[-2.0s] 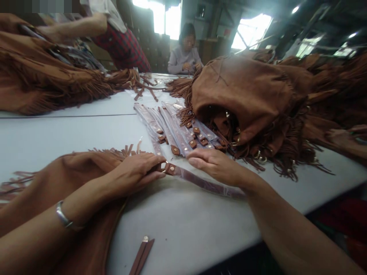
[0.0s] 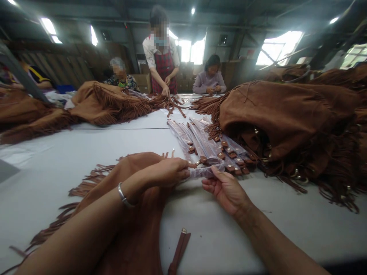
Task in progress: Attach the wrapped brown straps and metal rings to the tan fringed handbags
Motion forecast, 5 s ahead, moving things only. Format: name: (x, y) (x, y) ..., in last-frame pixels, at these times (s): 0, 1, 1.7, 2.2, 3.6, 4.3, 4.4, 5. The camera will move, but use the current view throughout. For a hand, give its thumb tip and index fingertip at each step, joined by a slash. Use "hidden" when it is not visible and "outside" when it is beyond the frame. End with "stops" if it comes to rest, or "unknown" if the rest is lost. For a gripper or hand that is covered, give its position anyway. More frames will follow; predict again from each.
tan fringed handbag: (123, 214) hidden (147, 213) (127, 231) (143, 177) (138, 178) (134, 180) (131, 181)
plastic-wrapped brown strap: (204, 173) (197, 171) (223, 180) (231, 185) (217, 209) (220, 208) (217, 208) (209, 213)
right hand: (211, 168)/(211, 175) (199, 176)/(194, 169) (190, 187)/(196, 194) (195, 194)/(200, 201) (193, 180)/(195, 186) (194, 178)/(197, 191) (192, 181)/(195, 190) (188, 191)/(192, 195)

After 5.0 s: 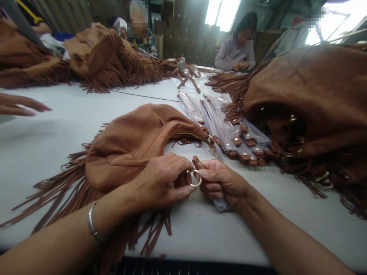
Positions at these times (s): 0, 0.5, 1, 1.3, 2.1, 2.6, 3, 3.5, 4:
tan fringed handbag: (131, 147) (126, 148) (131, 146) (136, 158) (137, 147) (142, 141) (140, 161) (150, 143) (149, 139)
plastic-wrapped brown strap: (221, 201) (205, 195) (210, 205) (226, 197) (230, 196) (220, 197) (217, 196) (221, 200) (234, 200)
left hand: (193, 184)/(194, 172) (189, 174)/(182, 169) (189, 184)/(187, 168) (189, 181)/(189, 167) (192, 182)/(195, 165) (190, 171)/(186, 166) (190, 180)/(188, 165) (194, 183)/(190, 172) (196, 185)/(193, 173)
right hand: (199, 171)/(202, 176) (190, 157)/(196, 172) (191, 163)/(194, 175) (193, 161)/(197, 173) (199, 162)/(199, 175) (197, 159)/(195, 167) (191, 162)/(194, 169) (197, 166)/(197, 176) (206, 167)/(201, 176)

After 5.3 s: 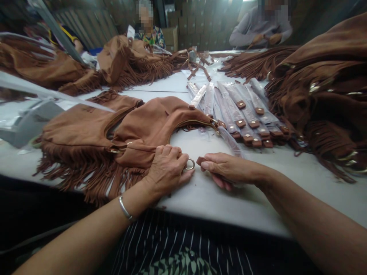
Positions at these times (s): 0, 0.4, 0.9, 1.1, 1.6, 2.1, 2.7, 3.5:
tan fringed handbag: (148, 130) (150, 130) (151, 130) (151, 130) (152, 131) (153, 130) (154, 132) (157, 133)
plastic-wrapped brown strap: (232, 145) (239, 148) (246, 152) (246, 153) (244, 153) (242, 146) (241, 152) (244, 155)
left hand: (193, 171)/(184, 163) (189, 173)/(186, 165) (186, 173)/(184, 165) (186, 174)/(184, 165) (187, 175)/(184, 168) (191, 175)/(184, 172) (189, 174)/(184, 169) (176, 187)/(181, 154)
right hand: (203, 166)/(207, 175) (197, 180)/(210, 188) (192, 180)/(205, 188) (191, 181)/(207, 190) (192, 173)/(203, 184) (190, 177)/(204, 187) (191, 175)/(204, 184) (197, 180)/(209, 186)

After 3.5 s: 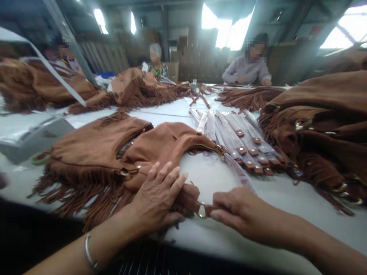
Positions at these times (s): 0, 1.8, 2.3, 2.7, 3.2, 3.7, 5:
tan fringed handbag: (158, 151) (136, 103) (136, 103) (136, 103) hidden hidden hidden
plastic-wrapped brown strap: (242, 177) (169, 114) (169, 114) (169, 114) hidden hidden hidden
tan fringed handbag: (321, 98) (365, 102) outside outside (265, 238) (189, 208) (185, 193)
plastic-wrapped brown strap: hidden hidden hidden hidden hidden (237, 134) (204, 136)
right hand: (209, 207)/(220, 213) (358, 114)/(364, 99) outside outside unknown

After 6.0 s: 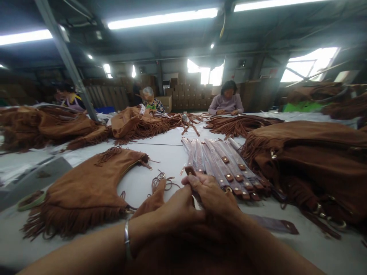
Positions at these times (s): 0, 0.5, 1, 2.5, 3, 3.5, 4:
tan fringed handbag: (183, 252) (166, 246) (189, 245) (178, 260) (179, 272) outside (174, 267)
plastic-wrapped brown strap: (255, 221) (232, 213) (257, 212) (203, 199) (200, 206) (211, 212) (212, 203)
left hand: (211, 201)/(205, 196) (169, 174)/(163, 185) (182, 192)/(176, 192) (184, 222)/(180, 214) (184, 232)/(179, 223) (184, 231)/(177, 221) (182, 225)/(180, 217)
right hand: (188, 174)/(183, 182) (174, 192)/(173, 199) (200, 173)/(195, 183) (186, 195)/(200, 210) (186, 208)/(205, 218) (183, 211)/(200, 231) (185, 206)/(197, 222)

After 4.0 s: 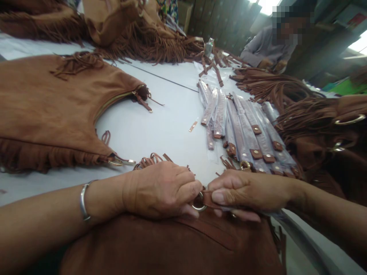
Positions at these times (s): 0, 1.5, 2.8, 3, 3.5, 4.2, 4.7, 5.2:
tan fringed handbag: (175, 246) (174, 242) (162, 261) (153, 259) (162, 270) outside outside outside
plastic-wrapped brown strap: (281, 218) (275, 228) outside (227, 268) outside outside (203, 230) (193, 225)
left hand: (201, 216)/(194, 196) (193, 204)/(195, 184) (192, 213)/(189, 190) (191, 213)/(184, 194) (190, 236)/(183, 205) (190, 246)/(182, 214) (189, 213)/(185, 202) (190, 216)/(183, 206)
right hand: (215, 197)/(225, 218) (205, 187)/(215, 208) (197, 203)/(220, 233) (202, 203)/(204, 230) (192, 224)/(219, 253) (182, 248)/outside (198, 233)/(202, 249) unknown

